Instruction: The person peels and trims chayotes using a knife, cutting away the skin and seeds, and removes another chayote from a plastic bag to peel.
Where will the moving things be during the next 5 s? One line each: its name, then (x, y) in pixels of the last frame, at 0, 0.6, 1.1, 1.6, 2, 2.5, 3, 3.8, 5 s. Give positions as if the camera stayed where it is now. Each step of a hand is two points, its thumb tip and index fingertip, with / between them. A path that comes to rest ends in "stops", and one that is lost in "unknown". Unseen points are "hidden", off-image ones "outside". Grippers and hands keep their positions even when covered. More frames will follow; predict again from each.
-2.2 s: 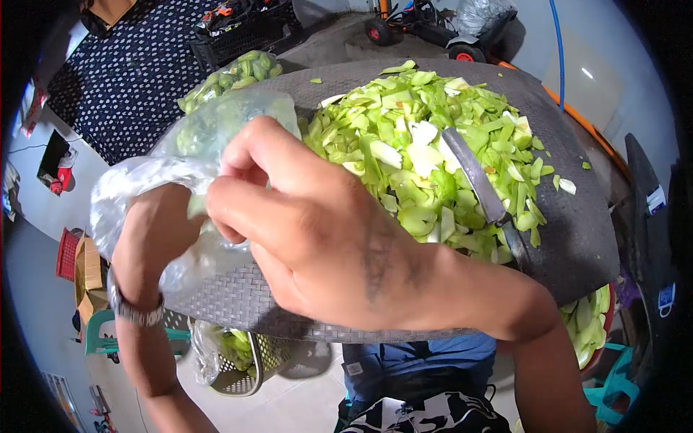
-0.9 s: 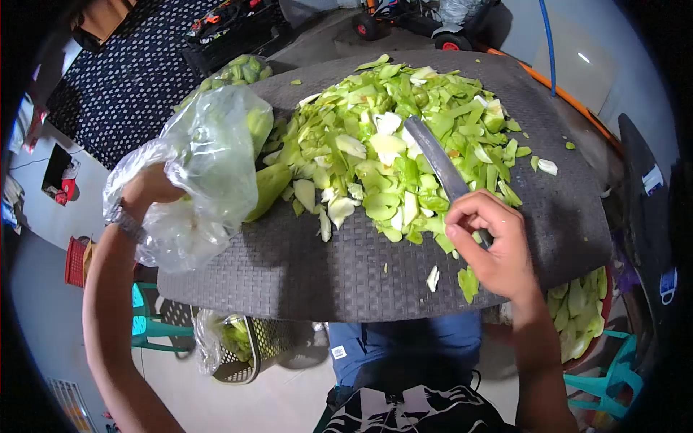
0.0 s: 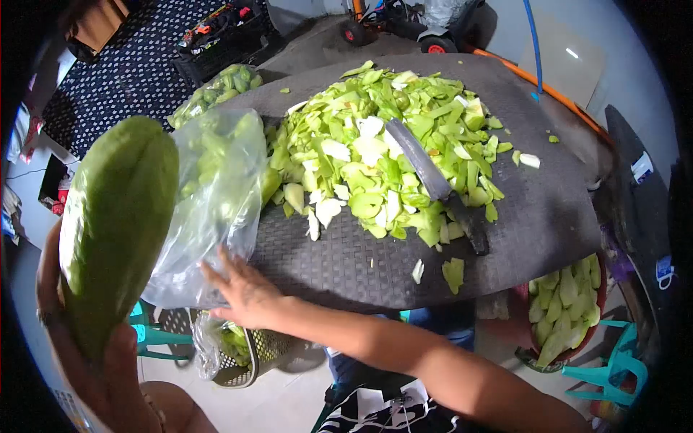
large knife with black handle: (435, 182) (435, 182) (432, 174) (481, 109) (431, 75) (527, 129) (478, 195) (372, 223) (456, 95)
green chayote: (117, 227) (371, 217) (348, 175) (345, 151) (337, 157) (339, 159) (345, 163) (361, 172) (357, 180)
left hand: (121, 320)/(60, 224) (355, 225)/(349, 207) (370, 202)/(356, 165) (364, 174)/(342, 143) (354, 186)/(331, 152) (356, 189)/(334, 154) (356, 186)/(335, 151) (375, 192)/(350, 157) (374, 181)/(365, 170)
right hand: (218, 312)/(205, 257) (357, 263)/(377, 193) (453, 208)/(465, 195) (449, 153)/(473, 170) (442, 104)/(462, 115) (482, 98)/(485, 105) (434, 128)/(447, 136) (395, 169)/(412, 167) (448, 126)/(465, 142)

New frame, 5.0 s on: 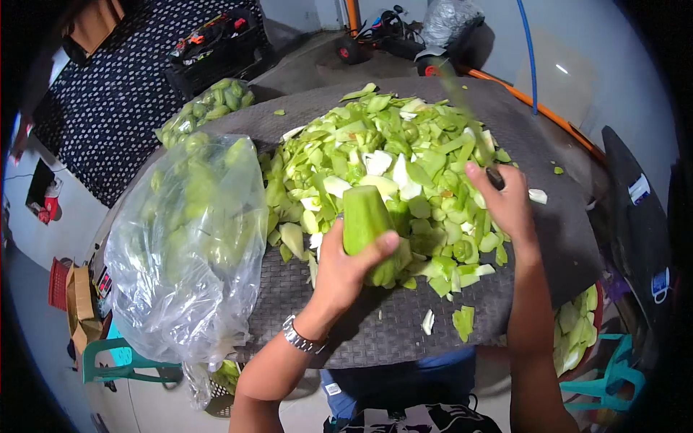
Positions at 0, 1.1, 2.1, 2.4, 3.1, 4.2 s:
large knife with black handle: (474, 132) (442, 148) (399, 239) (408, 222) (380, 243) (377, 234)
green chayote: (370, 233) (395, 253) (371, 227) (383, 239) (381, 230) (362, 211)
left hand: (393, 238)/(377, 218) (419, 280)/(412, 224) (402, 261)/(363, 212) (410, 272)/(391, 228) (407, 260)/(376, 214) (379, 250)/(357, 216)
right hand: (468, 169)/(482, 185) (430, 212)/(428, 208) (441, 231)/(446, 219) (449, 220)/(452, 212) (398, 261)/(438, 238) (408, 252)/(442, 235)

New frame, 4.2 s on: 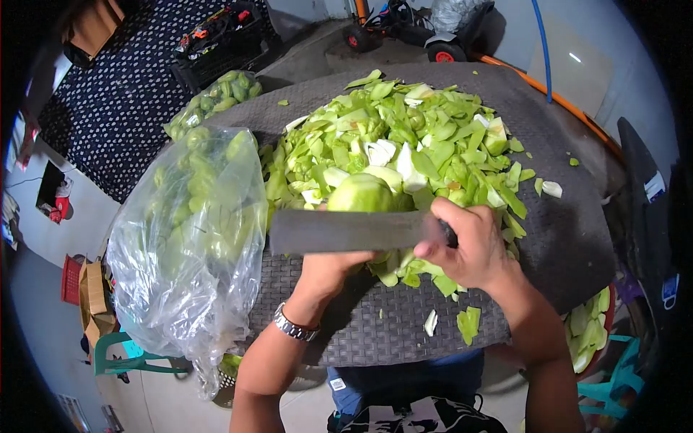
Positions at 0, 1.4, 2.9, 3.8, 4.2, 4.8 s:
large knife with black handle: (374, 232) (377, 218) (379, 224) (420, 199) (467, 149) (348, 283)
green chayote: (362, 206) (377, 231) (362, 232) (369, 237) (357, 226) (361, 234)
left hand: (378, 247)/(357, 210) (404, 263)/(372, 207) (335, 200)/(378, 201) (342, 206)/(385, 210) (324, 197)/(365, 194) (330, 203)/(378, 196)
right hand: (405, 253)/(446, 232) (403, 239)/(444, 214) (402, 249)/(440, 237) (431, 214)/(473, 206) (484, 168)/(512, 196) (362, 304)/(411, 257)

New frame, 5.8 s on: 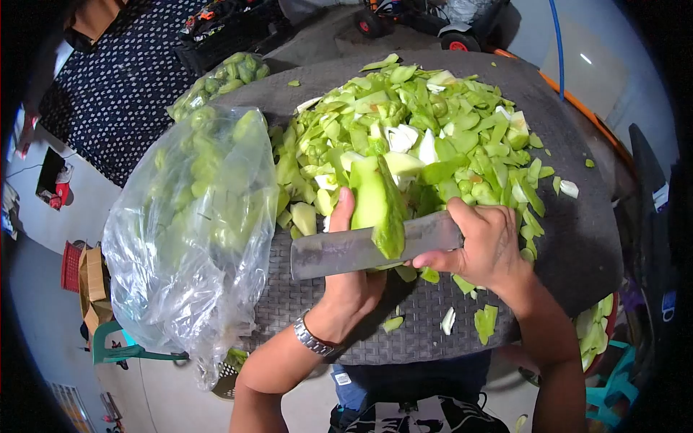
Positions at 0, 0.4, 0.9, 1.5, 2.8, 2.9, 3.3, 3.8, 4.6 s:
large knife with black handle: (395, 240) (404, 213) (419, 206) (485, 164) (366, 253) (367, 252) (383, 212) (397, 199) (428, 169)
green chayote: (377, 211) (398, 230) (402, 233) (381, 217) (372, 218) (373, 217) (391, 229) (401, 244) (377, 222)
left hand: (336, 190)/(382, 182) (354, 204)/(401, 201) (360, 205)/(407, 208) (355, 188)/(393, 185) (347, 199)/(397, 192) (348, 198)/(398, 192) (362, 203)/(394, 190) (376, 216)/(402, 206) (331, 184)/(384, 181)
right hand: (410, 264)/(457, 224) (426, 235)/(468, 210) (434, 227)/(474, 214) (514, 147)/(472, 213) (393, 291)/(393, 210) (395, 289)/(393, 209) (418, 264)/(427, 178) (427, 248)/(444, 167) (450, 206)/(460, 163)

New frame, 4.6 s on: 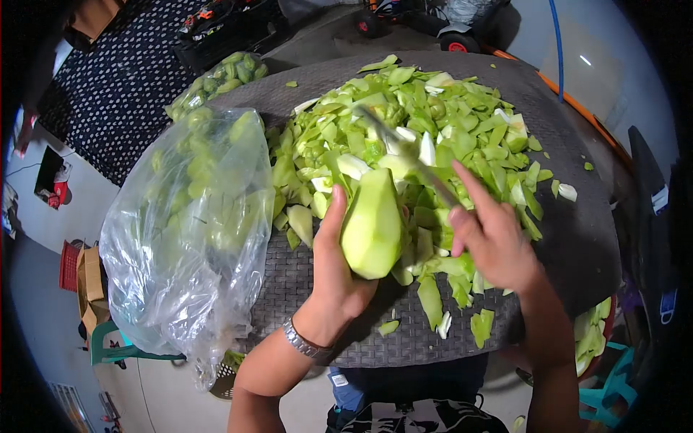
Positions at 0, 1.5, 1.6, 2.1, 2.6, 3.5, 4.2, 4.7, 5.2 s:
large knife with black handle: (424, 173) (461, 174) (471, 161) (415, 189) (379, 240) (368, 251) (371, 232) (379, 231) (477, 171)
green chayote: (372, 226) (387, 230) (378, 222) (374, 222) (387, 223) (371, 215) (385, 230) (397, 240) (374, 241)
left hand: (327, 188)/(380, 185) (357, 188)/(404, 202) (347, 185)/(396, 193) (349, 193)/(382, 195) (363, 198)/(396, 196) (337, 191)/(381, 190) (350, 201)/(391, 202) (370, 208)/(408, 213) (342, 191)/(388, 203)
right hand: (447, 211)/(458, 167) (481, 201)/(490, 165) (492, 185)/(501, 161) (448, 232)/(456, 195) (410, 270)/(424, 187) (403, 289)/(422, 200) (410, 278)/(403, 205) (419, 262)/(436, 171) (506, 158)/(450, 190)

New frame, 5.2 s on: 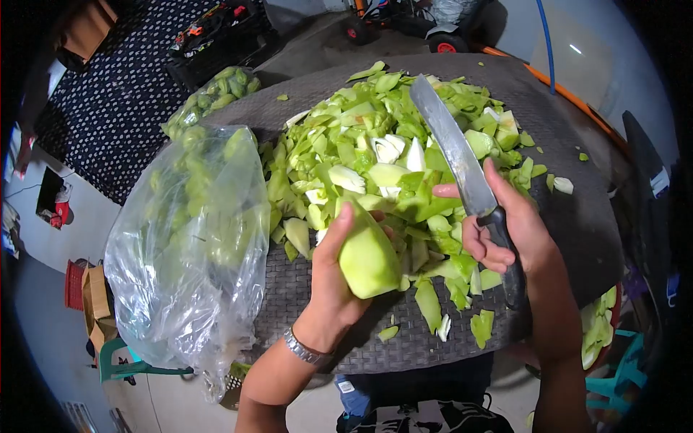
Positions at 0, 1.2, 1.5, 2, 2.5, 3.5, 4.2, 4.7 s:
large knife with black handle: (466, 173) (432, 191) (357, 268) (365, 248) (375, 228) (350, 279) (351, 292) (357, 270)
green chayote: (367, 250) (360, 228) (373, 229) (379, 238) (384, 242) (363, 233) stops
left hand: (332, 204)/(379, 212) (325, 202)/(365, 198) (341, 209)/(386, 203) (345, 212)/(385, 210) (370, 244)/(388, 222) (332, 210)/(372, 204) (343, 208)/(380, 209) (337, 209)/(374, 207)
right hand: (494, 158)/(440, 194) (444, 211)/(427, 202) (385, 303)/(399, 210) (404, 276)/(417, 189) (410, 265)/(424, 190) (388, 304)/(395, 210) (390, 315)/(384, 232) (403, 298)/(389, 228)

